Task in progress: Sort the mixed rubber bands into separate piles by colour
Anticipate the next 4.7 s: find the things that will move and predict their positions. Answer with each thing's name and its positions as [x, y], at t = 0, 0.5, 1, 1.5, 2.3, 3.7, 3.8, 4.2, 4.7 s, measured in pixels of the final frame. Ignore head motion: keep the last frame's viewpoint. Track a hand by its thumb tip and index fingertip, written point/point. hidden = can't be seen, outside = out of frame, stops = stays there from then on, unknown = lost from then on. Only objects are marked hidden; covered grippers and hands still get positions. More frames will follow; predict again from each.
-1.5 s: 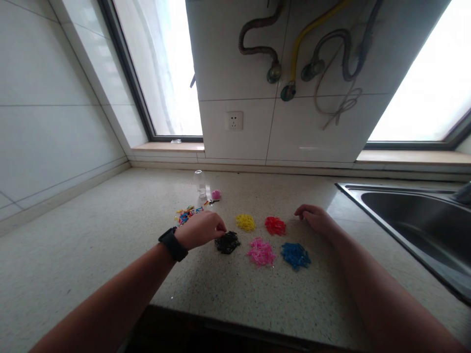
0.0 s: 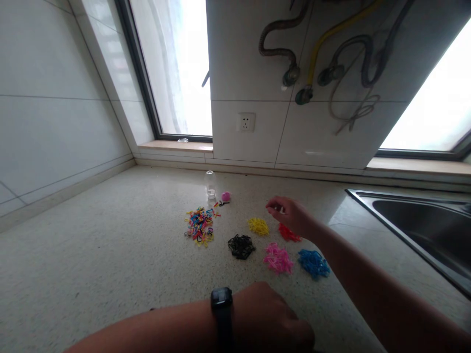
red rubber band: hidden [220, 204] [220, 205] [215, 205] [296, 207] [296, 232] [296, 233] [296, 233] hidden
left hand: outside/[300, 341] outside/[299, 339] outside/[299, 338] outside/[300, 336] [300, 352]/[301, 341] [292, 346]/[298, 345] stops
right hand: [270, 209]/[268, 210] [223, 215]/[225, 214] [222, 213]/[226, 213] [220, 208]/[222, 211] [298, 212]/[299, 214] [296, 236]/[299, 240] [296, 239]/[300, 243] [296, 240]/[303, 245] [296, 226]/[298, 230]

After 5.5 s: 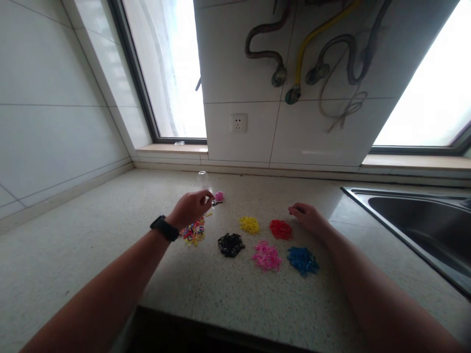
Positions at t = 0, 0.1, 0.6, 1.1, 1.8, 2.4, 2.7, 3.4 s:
blue rubber band: hidden hidden [193, 210] [212, 202] [255, 221] [319, 281] [317, 279] hidden
left hand: [212, 201]/[213, 201] [201, 200]/[199, 200] [190, 209]/[190, 204] [213, 201]/[210, 204] [249, 218]/[254, 214] [311, 282]/[315, 276] [323, 284]/[325, 284] [316, 289]/[326, 292]

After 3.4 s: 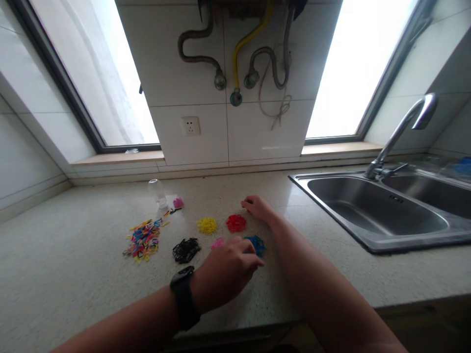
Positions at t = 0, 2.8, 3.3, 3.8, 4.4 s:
black rubber band: hidden [174, 209] [189, 201] [209, 205] [204, 209]
right hand: [242, 203]/[243, 208] [177, 205]/[183, 205] [191, 205]/[194, 206] [205, 208]/[211, 210] [200, 212]/[210, 211]

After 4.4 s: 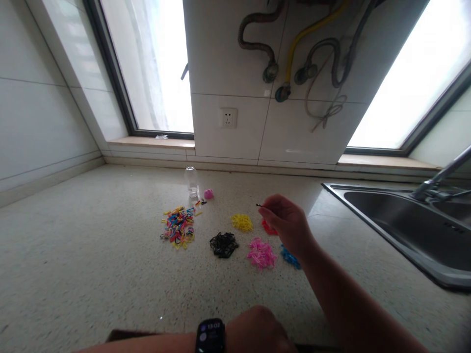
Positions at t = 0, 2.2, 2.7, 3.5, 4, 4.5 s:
left hand: outside outside outside [256, 261]/[261, 257] [197, 210]/[195, 205] [193, 214]/[192, 208]
right hand: [258, 209]/[264, 210] [277, 201]/[276, 202] [280, 203]/[277, 206] stops

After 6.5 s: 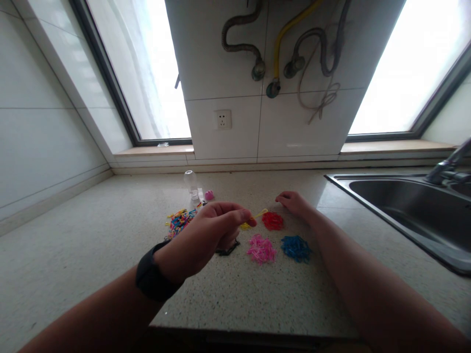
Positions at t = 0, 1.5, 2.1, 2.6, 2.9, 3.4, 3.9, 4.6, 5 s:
yellow rubber band: [262, 213] [237, 221] hidden hidden hidden hidden hidden hidden hidden
left hand: [250, 212]/[251, 227] [235, 224]/[233, 223] [235, 226]/[233, 228] [236, 228]/[235, 230] [240, 232]/[238, 235] [282, 312]/[287, 308] outside/[294, 346] outside/[284, 340] outside/[289, 346]
right hand: [277, 199]/[276, 203] [277, 198]/[276, 202] [278, 198]/[276, 202] [278, 198]/[276, 202] [277, 198]/[275, 202] [277, 198]/[276, 202] [279, 198]/[277, 202] [248, 189]/[247, 191] [210, 205]/[209, 204]

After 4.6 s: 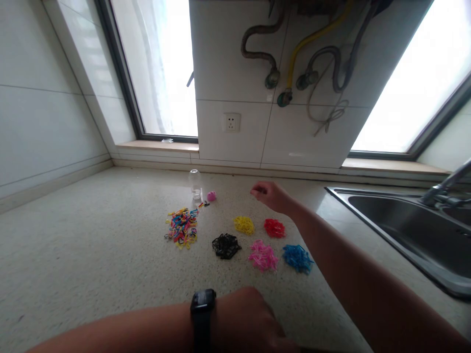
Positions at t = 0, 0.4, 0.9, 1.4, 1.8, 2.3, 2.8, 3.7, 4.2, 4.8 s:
black rubber band: [207, 204] [207, 204] [207, 204] [208, 203] [223, 200] [268, 200] [267, 209] [263, 215] [265, 216] [261, 220]
left hand: outside/[283, 352] outside outside outside outside outside stops
right hand: [253, 194]/[252, 196] [213, 206]/[211, 205] [211, 202]/[212, 203] [211, 203]/[212, 204] [228, 203]/[228, 204] [268, 204]/[270, 206] [267, 210]/[268, 210] [264, 220]/[270, 217] [264, 220]/[269, 217] [259, 223]/[260, 221]

